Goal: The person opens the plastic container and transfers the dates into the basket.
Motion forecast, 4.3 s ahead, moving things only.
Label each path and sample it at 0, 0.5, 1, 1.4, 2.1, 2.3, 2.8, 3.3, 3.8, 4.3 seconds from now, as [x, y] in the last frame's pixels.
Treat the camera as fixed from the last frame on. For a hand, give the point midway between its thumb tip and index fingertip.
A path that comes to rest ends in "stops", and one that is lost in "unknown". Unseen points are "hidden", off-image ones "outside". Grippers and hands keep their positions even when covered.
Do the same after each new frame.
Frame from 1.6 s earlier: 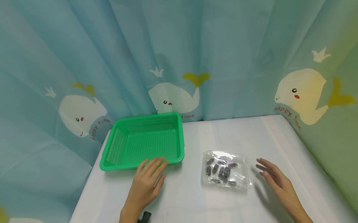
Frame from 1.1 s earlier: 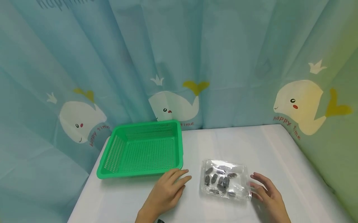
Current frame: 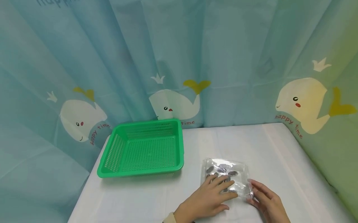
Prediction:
clear plastic clamshell container: [227, 178] [225, 170] [223, 167] [223, 164] stops
left hand: [234, 203] [235, 186] [234, 181] [241, 176] [247, 175] [247, 176] [247, 177] [251, 181] [250, 181] [249, 174]
right hand: [252, 186] [251, 176] [252, 177] [250, 174] stops

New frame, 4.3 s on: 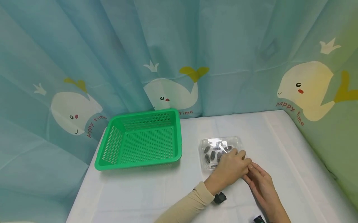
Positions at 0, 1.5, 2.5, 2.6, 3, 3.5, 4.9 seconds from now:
left hand: [248, 165] [248, 166] [225, 164] [223, 164] [217, 163] [219, 162] [211, 166]

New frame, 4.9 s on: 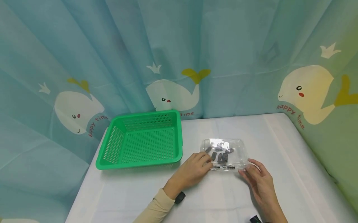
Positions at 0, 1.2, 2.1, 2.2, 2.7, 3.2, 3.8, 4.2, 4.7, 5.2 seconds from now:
clear plastic clamshell container: [224, 155] [225, 155] [225, 155] [224, 155] [226, 154] [224, 152] [223, 149] stops
left hand: [211, 167] [208, 165] [209, 165] [210, 165] [207, 155] [207, 132] [203, 125] [202, 128] [200, 131] [201, 133]

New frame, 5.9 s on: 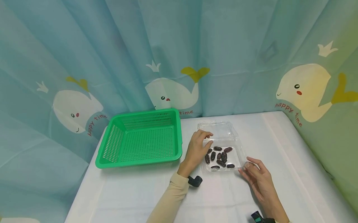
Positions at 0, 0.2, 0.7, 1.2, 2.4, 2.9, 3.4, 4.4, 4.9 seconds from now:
dark brown date: [224, 157] [224, 157] [224, 157] [224, 157] [226, 159] [228, 159] [227, 157] [173, 117] [162, 121]
left hand: [213, 139] [221, 149] [228, 158] [227, 160] [227, 160] [229, 160] [229, 159] [173, 115] [159, 120]

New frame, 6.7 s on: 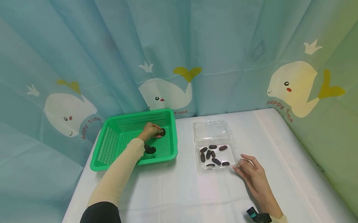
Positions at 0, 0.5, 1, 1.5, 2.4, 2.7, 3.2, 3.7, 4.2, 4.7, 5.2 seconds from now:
left hand: [162, 130] [157, 126] [164, 121] [180, 126] [210, 147] [212, 151] [213, 154] [211, 156] [211, 155] [209, 152] [211, 148]

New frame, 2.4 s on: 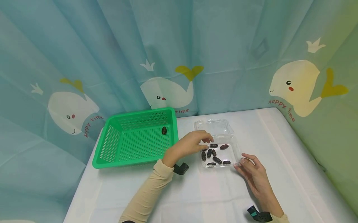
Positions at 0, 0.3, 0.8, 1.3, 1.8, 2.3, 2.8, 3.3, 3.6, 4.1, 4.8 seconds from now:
dark brown date: [209, 153] [209, 153] [209, 153] hidden hidden hidden hidden [210, 139] [200, 133] [185, 126] [165, 119]
left hand: [211, 146] [213, 150] [214, 153] [212, 155] [212, 154] [210, 150] [212, 147] [209, 139] [200, 134] [184, 126] [163, 117]

